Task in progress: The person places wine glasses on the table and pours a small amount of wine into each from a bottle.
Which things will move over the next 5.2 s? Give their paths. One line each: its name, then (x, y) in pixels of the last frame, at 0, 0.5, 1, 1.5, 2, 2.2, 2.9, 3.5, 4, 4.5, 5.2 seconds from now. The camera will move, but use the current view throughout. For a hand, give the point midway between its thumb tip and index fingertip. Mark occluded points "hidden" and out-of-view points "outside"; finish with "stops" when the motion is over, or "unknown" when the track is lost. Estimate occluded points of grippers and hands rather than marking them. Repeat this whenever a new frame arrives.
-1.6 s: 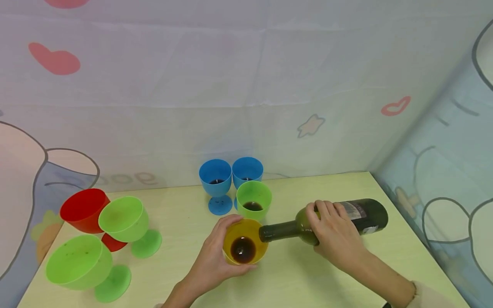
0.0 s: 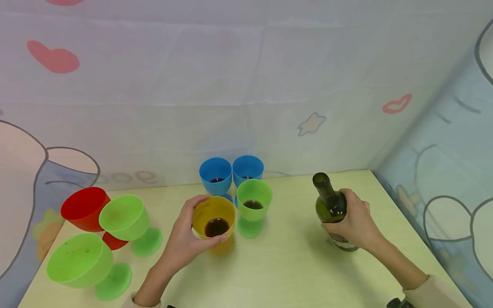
yellow plastic goblet: (215, 223) (214, 214) (215, 211) (216, 210) (216, 211) (216, 211) (219, 208) stops
left hand: (217, 212) (214, 200) (216, 196) (217, 195) (218, 194) (218, 194) (204, 200) (180, 205) (149, 204) (130, 202) (131, 201)

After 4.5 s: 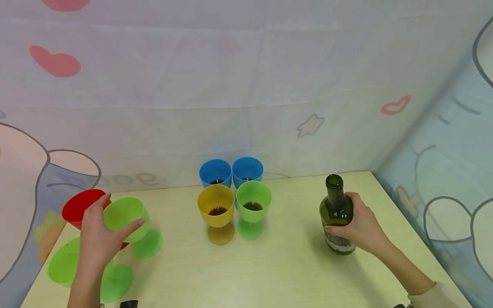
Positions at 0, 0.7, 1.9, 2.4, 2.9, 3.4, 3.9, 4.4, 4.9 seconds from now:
dark green wine bottle: (337, 217) hidden (336, 217) (336, 217) (333, 218) (327, 220) (322, 220) (320, 221) (318, 221)
green plastic goblet: (129, 224) (130, 224) (133, 224) (155, 225) (184, 235) (210, 240) (231, 240) (241, 239) (242, 237)
left hand: (131, 204) (132, 203) (137, 208) (157, 208) (186, 217) (213, 226) (234, 229) (243, 227) unknown

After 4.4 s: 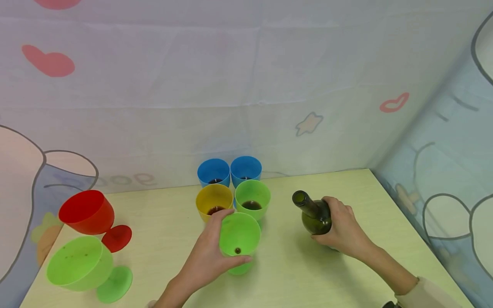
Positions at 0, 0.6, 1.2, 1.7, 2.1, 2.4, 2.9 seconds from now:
dark green wine bottle: (319, 219) (317, 220) (330, 218) (333, 213) (336, 208) (337, 207) (339, 203)
right hand: (311, 214) (310, 215) (308, 218) (307, 214) (309, 206) (309, 202) (308, 200)

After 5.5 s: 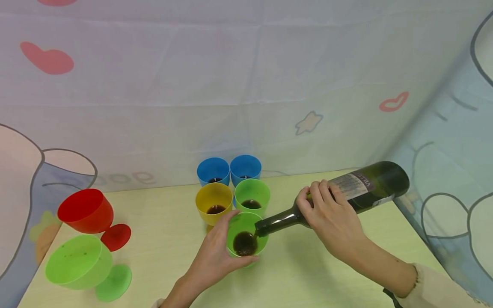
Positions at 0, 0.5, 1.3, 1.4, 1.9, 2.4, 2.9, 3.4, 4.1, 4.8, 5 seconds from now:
dark green wine bottle: (339, 198) (335, 206) (330, 219) (330, 220) (328, 224) (327, 215) (334, 215) stops
green plastic goblet: (246, 236) (247, 238) (245, 238) (245, 238) (235, 240) (216, 245) (195, 242) (180, 233) (174, 213) (180, 190) (181, 189)
right hand: (307, 198) (307, 203) (306, 217) (305, 218) (308, 221) (318, 209) (323, 205) stops

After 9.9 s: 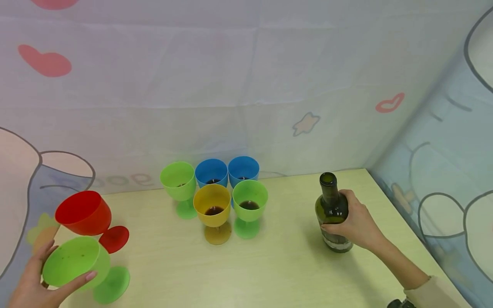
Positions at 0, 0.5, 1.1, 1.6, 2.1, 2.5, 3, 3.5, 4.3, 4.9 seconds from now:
dark green wine bottle: (334, 216) (333, 216) (333, 216) (332, 216) (331, 216) (331, 216) (327, 218) (321, 220) (311, 222) (319, 224)
green plastic goblet: (81, 267) (81, 267) (81, 266) (98, 259) (131, 245) (159, 239) (191, 239) (214, 244) (231, 243) (238, 242)
left hand: (79, 247) (85, 244) (88, 242) (100, 236) (131, 226) (161, 221) (194, 224) (219, 229) (234, 228) (240, 228)
right hand: (323, 205) (323, 205) (323, 205) (322, 205) (321, 205) (321, 206) (316, 208) (312, 214) (305, 218) (303, 220)

